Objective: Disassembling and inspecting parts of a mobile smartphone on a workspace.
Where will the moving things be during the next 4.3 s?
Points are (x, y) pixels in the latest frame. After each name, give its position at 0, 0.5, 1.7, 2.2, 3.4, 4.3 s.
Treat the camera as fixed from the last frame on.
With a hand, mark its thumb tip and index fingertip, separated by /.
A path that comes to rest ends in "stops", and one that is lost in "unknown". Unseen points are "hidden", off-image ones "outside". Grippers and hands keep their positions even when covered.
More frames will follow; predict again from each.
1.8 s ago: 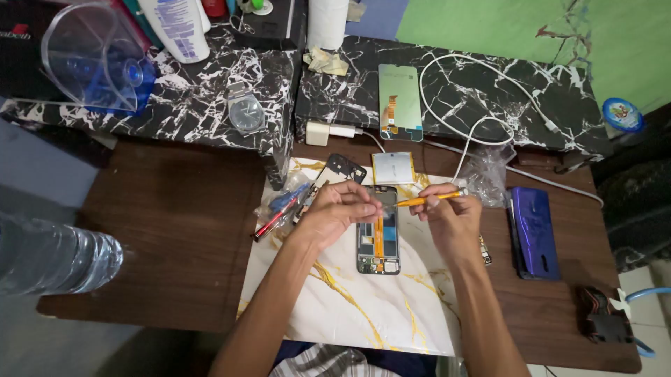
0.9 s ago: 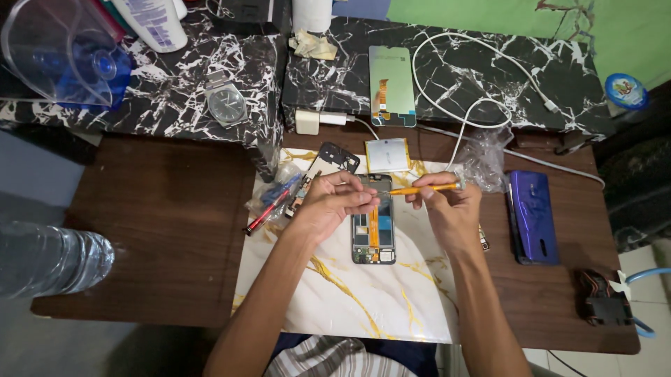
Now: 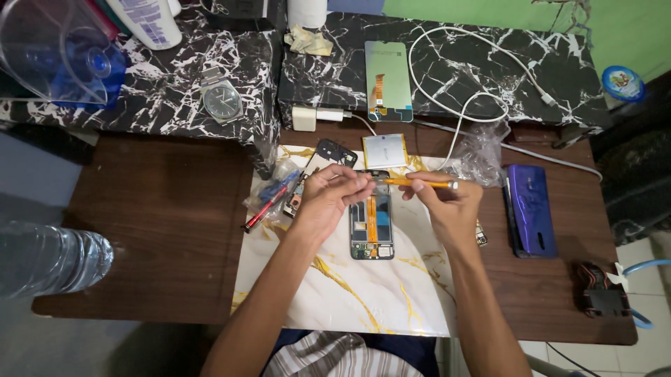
orange precision screwdriver: (417, 183) (415, 176) (434, 172) (401, 214) (410, 211) (431, 203)
left hand: (358, 179)/(353, 177) (364, 182)/(358, 178) (353, 175)/(352, 170) (357, 226)/(360, 224) (360, 238)/(363, 234) (382, 249)/(382, 245)
right hand: (414, 182)/(411, 174) (415, 175)/(408, 171) (437, 166)/(431, 167) (398, 215)/(397, 216) (407, 210)/(405, 209) (428, 201)/(426, 200)

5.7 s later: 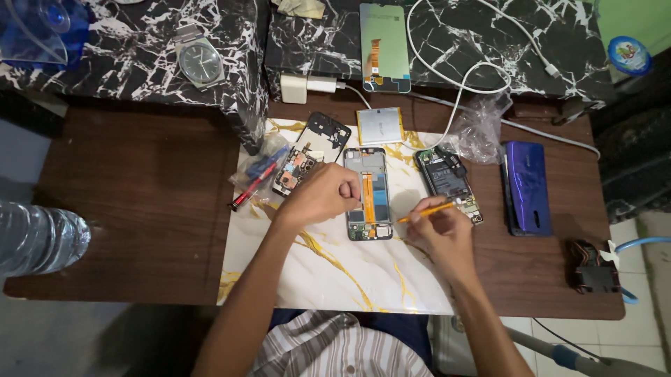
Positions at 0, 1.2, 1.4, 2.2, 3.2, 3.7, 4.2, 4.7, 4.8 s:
orange precision screwdriver: (429, 212) (425, 213) (424, 213) (422, 213) (418, 215) (405, 213) (402, 214) stops
left hand: (357, 205)/(352, 201) (357, 207)/(356, 201) (367, 222)/(370, 217) (370, 224)/(375, 218) (371, 225)/(376, 221) (369, 225)/(378, 218) (382, 227)/(382, 215) (380, 227)/(388, 215) (381, 233)/(382, 215)
right hand: (414, 215)/(415, 213) (414, 216)/(411, 214) (413, 216)/(412, 213) (411, 216)/(410, 214) (408, 218)/(406, 220) (391, 221)/(396, 217) (381, 224)/(396, 217) (402, 215)/(391, 199) (401, 216)/(394, 199)

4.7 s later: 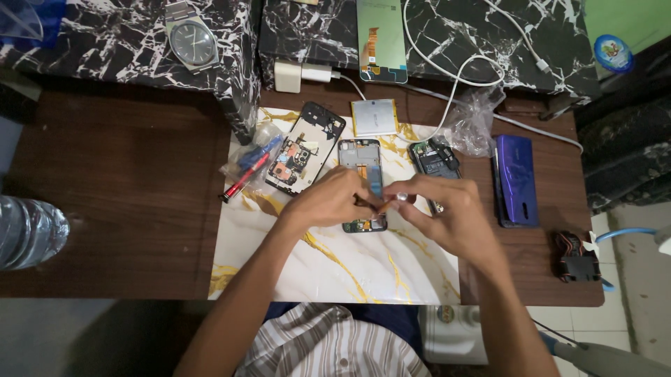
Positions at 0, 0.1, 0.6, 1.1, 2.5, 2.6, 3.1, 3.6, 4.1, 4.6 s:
orange precision screwdriver: (395, 201) (395, 201) (393, 202) (393, 203) (387, 207) (387, 206) (389, 206) (389, 205) (390, 194) (392, 184)
left hand: (374, 219)/(381, 207) (375, 224)/(376, 207) (379, 223)/(385, 209) (379, 219)/(379, 205) (360, 216)/(361, 208) (360, 217)/(362, 208) (359, 214)/(362, 207) (359, 213)/(368, 208) (354, 179)/(353, 173) (312, 150)/(320, 145)
right hand: (397, 206)/(387, 190) (396, 207)/(389, 189) (390, 211)/(380, 194) (379, 215)/(376, 193) (382, 217)/(379, 207) (381, 217)/(379, 206) (379, 217)/(380, 206) (380, 216)/(379, 205) (381, 208)/(379, 198) (386, 188)/(382, 189)

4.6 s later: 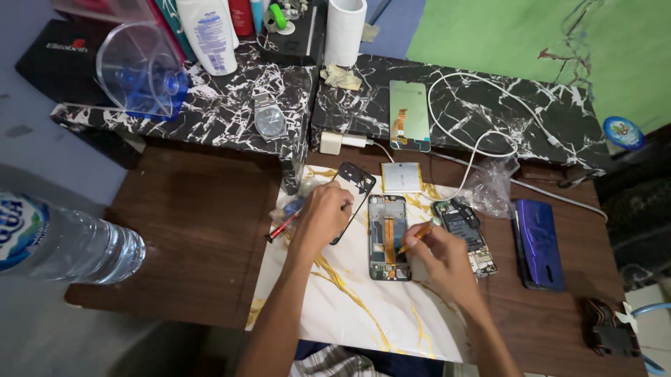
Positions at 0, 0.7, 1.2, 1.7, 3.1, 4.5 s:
orange precision screwdriver: (415, 238) (419, 222) (400, 217) (390, 218) (449, 238) (456, 263)
left hand: (346, 205)/(353, 201) (346, 202)/(347, 203) (351, 206)/(350, 206) (348, 210)/(351, 208) (406, 259)/(403, 262) (399, 247)/(405, 244)
right hand: (410, 240)/(407, 242) (416, 221)/(409, 220) (394, 221)/(390, 212) (386, 223)/(382, 213) (448, 237)/(450, 235) (462, 260)/(459, 257)

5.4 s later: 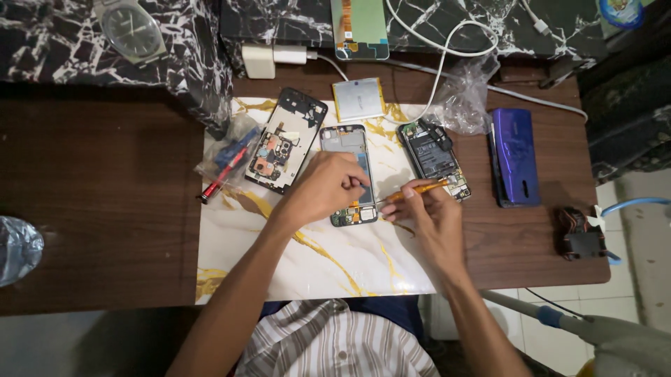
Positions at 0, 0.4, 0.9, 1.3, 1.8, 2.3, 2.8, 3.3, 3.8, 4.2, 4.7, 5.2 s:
left hand: (360, 188)/(366, 183) (362, 189)/(368, 184) (368, 191)/(371, 185) (366, 196)/(371, 185) (367, 196)/(368, 185) stops

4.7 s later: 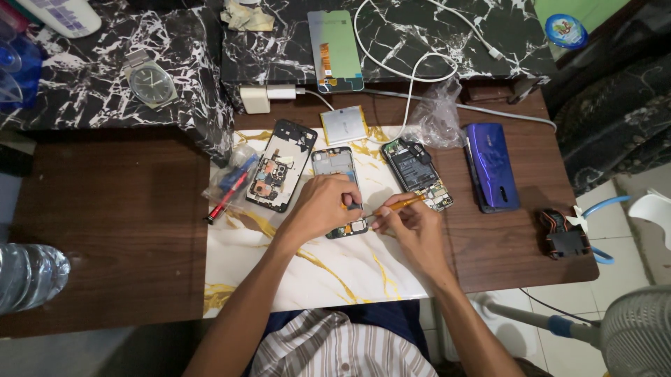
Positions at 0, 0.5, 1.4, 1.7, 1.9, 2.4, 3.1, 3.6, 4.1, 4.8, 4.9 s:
orange precision screwdriver: (399, 204) (399, 205) (398, 206) (398, 207) (398, 206) (398, 205) (396, 207) (395, 208) (393, 210) (374, 217) (377, 211)
right hand: (384, 210)/(385, 206) (385, 211)/(385, 207) (386, 209)/(385, 207) (385, 210)/(384, 208) (386, 211)/(385, 207) (384, 211)/(384, 206) (384, 211)/(383, 208) (383, 212)/(382, 208) (381, 214)/(381, 210) (366, 226)/(365, 214) (367, 220)/(372, 213)

